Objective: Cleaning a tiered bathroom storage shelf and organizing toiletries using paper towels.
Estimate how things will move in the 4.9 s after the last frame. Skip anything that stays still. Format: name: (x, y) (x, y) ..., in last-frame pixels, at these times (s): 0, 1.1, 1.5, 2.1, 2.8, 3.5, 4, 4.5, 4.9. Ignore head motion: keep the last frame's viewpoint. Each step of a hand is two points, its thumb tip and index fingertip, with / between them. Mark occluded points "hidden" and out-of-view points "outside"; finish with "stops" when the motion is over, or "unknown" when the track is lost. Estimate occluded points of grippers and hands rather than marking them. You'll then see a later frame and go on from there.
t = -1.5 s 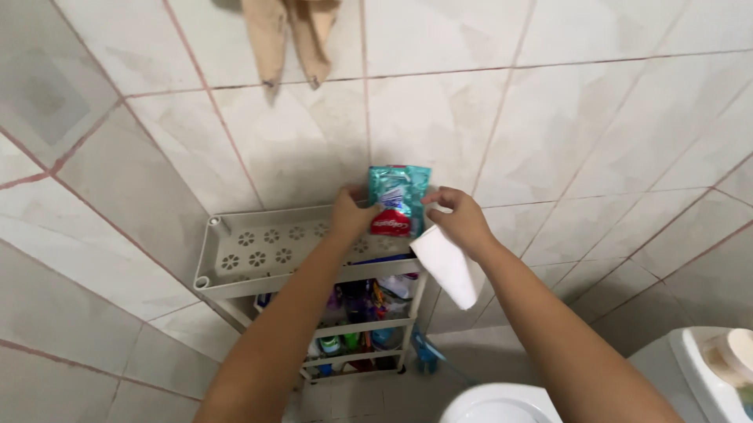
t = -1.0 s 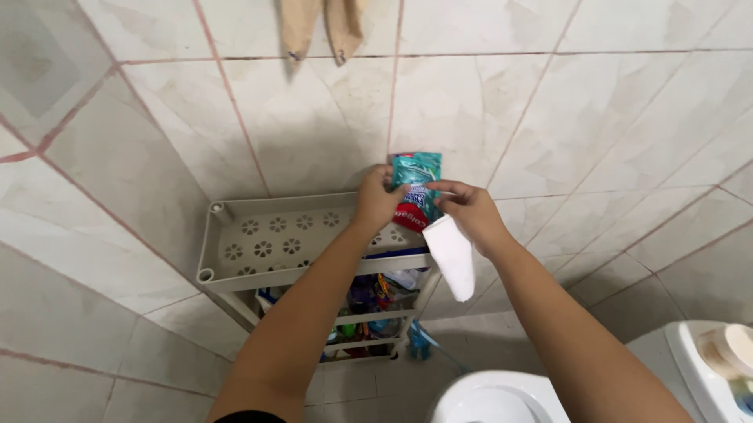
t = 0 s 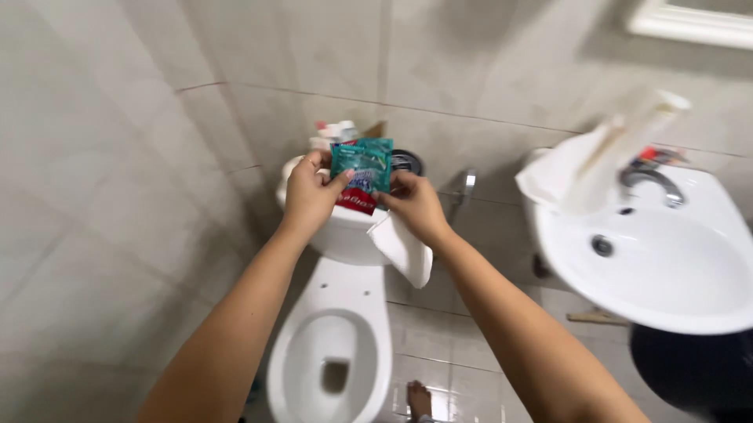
teal and red Colgate sachets: (361, 174) (614, 226) (611, 227) (617, 251) stops
white folded paper towel: (402, 248) (641, 282) (635, 277) (678, 162) outside outside outside outside outside
left hand: (351, 171)/(343, 159) (607, 217)/(605, 206) (600, 219)/(587, 212) (665, 140)/(644, 137) outside outside outside outside outside
right hand: (375, 195)/(380, 192) (638, 246)/(641, 234) (628, 243)/(631, 231) (655, 96)/(641, 100) outside/(6, 418) outside outside outside outside

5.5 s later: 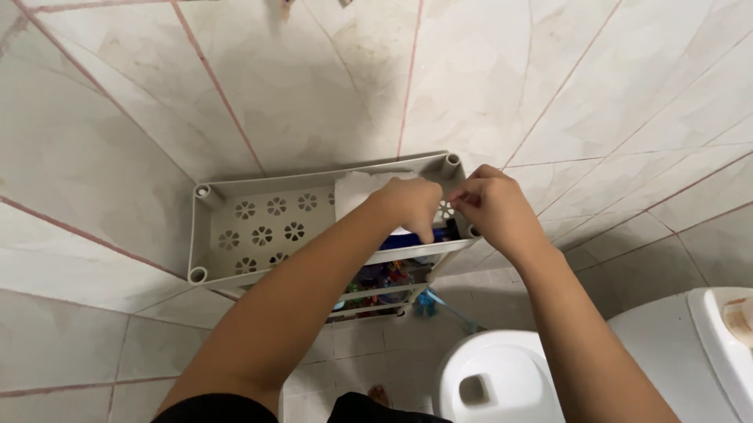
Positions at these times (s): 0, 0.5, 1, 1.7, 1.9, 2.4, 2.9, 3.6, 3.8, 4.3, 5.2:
white folded paper towel: (362, 195) (362, 195) (362, 195) (362, 195) (362, 195) (362, 195) (362, 195) (362, 195) (408, 232) (460, 211) (314, 248)
blue disposable razor: (414, 239) (439, 199) (747, 278) outside outside outside outside outside hidden hidden hidden
left hand: (422, 242)/(417, 226) (438, 195)/(430, 188) (707, 262)/(691, 247) outside/(743, 401) outside/(736, 384) (750, 386)/(733, 378) outside (482, 194)/(474, 190) (387, 255)/(395, 223) (456, 242)/(463, 233) (310, 256)/(311, 249)
right hand: (457, 206)/(450, 197) (476, 200)/(475, 195) (665, 273)/(653, 264) (707, 415)/(722, 412) (689, 402)/(683, 398) (711, 402)/(704, 401) (718, 395)/(710, 397) (544, 208)/(529, 207) (477, 216)/(458, 192) (485, 225)/(472, 182) (480, 223)/(465, 187)

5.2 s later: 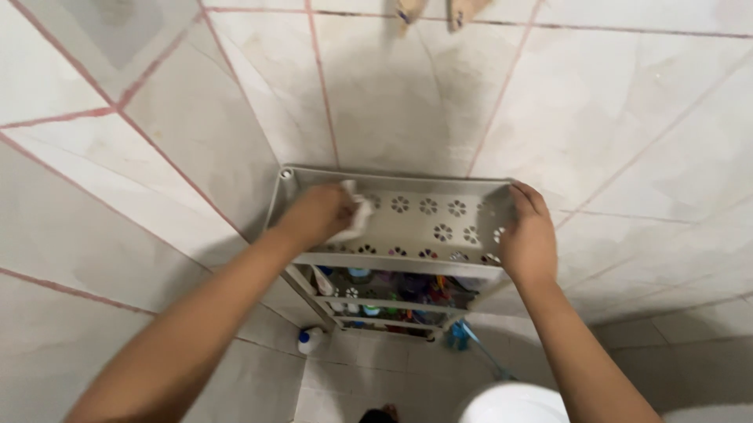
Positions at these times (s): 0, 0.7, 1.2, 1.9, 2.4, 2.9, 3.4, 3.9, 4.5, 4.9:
white folded paper towel: (355, 214) (415, 191) (357, 210) (416, 199) (367, 190) (322, 182) (370, 243) (366, 213) (337, 215) (336, 222)
left hand: (351, 223)/(353, 218) (419, 198)/(422, 195) (346, 227)/(353, 210) (418, 218)/(419, 206) (499, 219)/(498, 218) (322, 194)/(327, 190) (351, 239)/(358, 243) (342, 220)/(345, 221) (296, 212)/(308, 200) (295, 189)/(292, 165)
right hand: (520, 226)/(511, 187) (518, 220)/(509, 187) (515, 216)/(508, 185) (530, 227)/(517, 189) (524, 217)/(513, 187) (518, 215)/(513, 181) (516, 219)/(513, 183) (485, 217)/(473, 189) (370, 240)/(348, 217) (308, 222)/(308, 215)

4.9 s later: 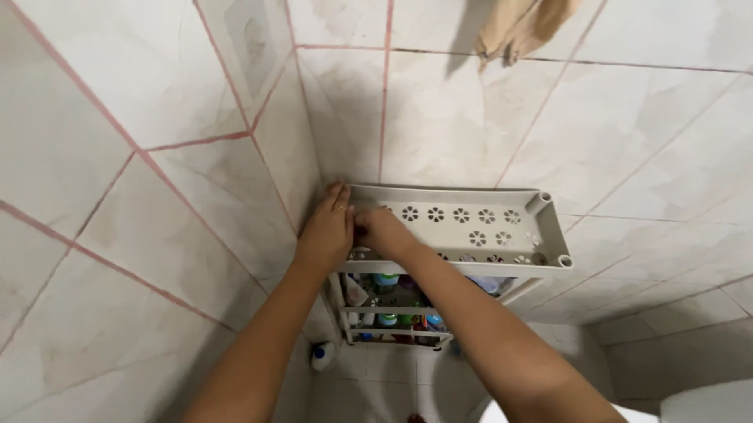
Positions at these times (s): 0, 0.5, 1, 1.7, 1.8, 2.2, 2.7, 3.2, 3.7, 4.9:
white folded paper towel: (390, 237) (390, 245) (390, 254) (405, 256) (397, 255) (499, 224) (402, 220) (512, 214) (371, 203) (377, 254)
right hand: (354, 239)/(353, 232) (350, 221)/(350, 215) (407, 263)/(400, 264) (416, 264)/(413, 262) (411, 267)/(407, 263) (507, 241)/(499, 230) (412, 224)/(409, 224) (521, 222)/(516, 219) (388, 214)/(378, 207) (389, 263)/(383, 261)

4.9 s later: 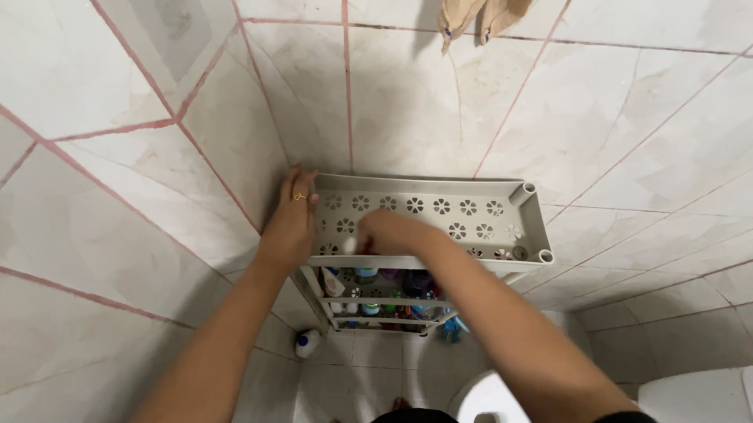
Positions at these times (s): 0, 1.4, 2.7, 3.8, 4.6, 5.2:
white folded paper towel: (351, 246) (513, 206) (487, 224) (500, 210) (443, 263) (435, 254)
left hand: (313, 191)/(313, 171) (318, 194)/(318, 177) (469, 236)/(481, 234) (482, 225)/(499, 213) (445, 264)/(450, 260) (437, 251)/(443, 251)
right hand: (363, 255)/(357, 253) (492, 223)/(503, 209) (520, 210)/(524, 196) (532, 205)/(524, 188) stops

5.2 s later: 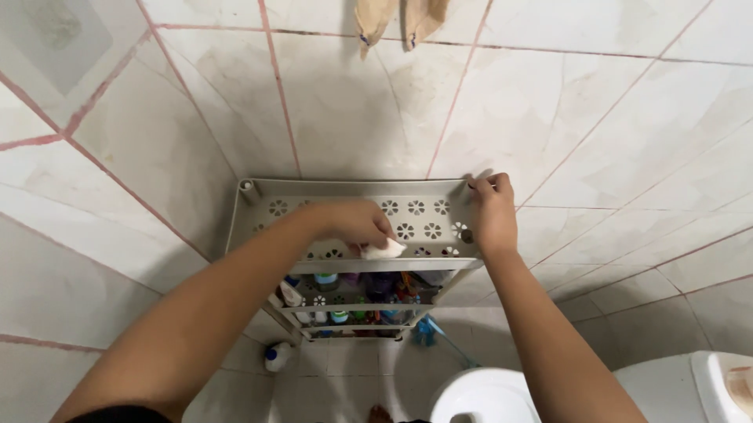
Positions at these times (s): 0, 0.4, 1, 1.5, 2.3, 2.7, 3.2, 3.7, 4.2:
white folded paper towel: (384, 249) (439, 237) (387, 218) (449, 199) hidden hidden hidden (355, 248) (439, 254)
left hand: (384, 246)/(393, 246) (430, 244)/(448, 240) (386, 222)/(378, 218) (442, 222)/(444, 206) (279, 215)/(278, 214) (279, 257)/(285, 254) (271, 250)/(280, 252) (364, 256)/(362, 248) (432, 260)/(436, 260)

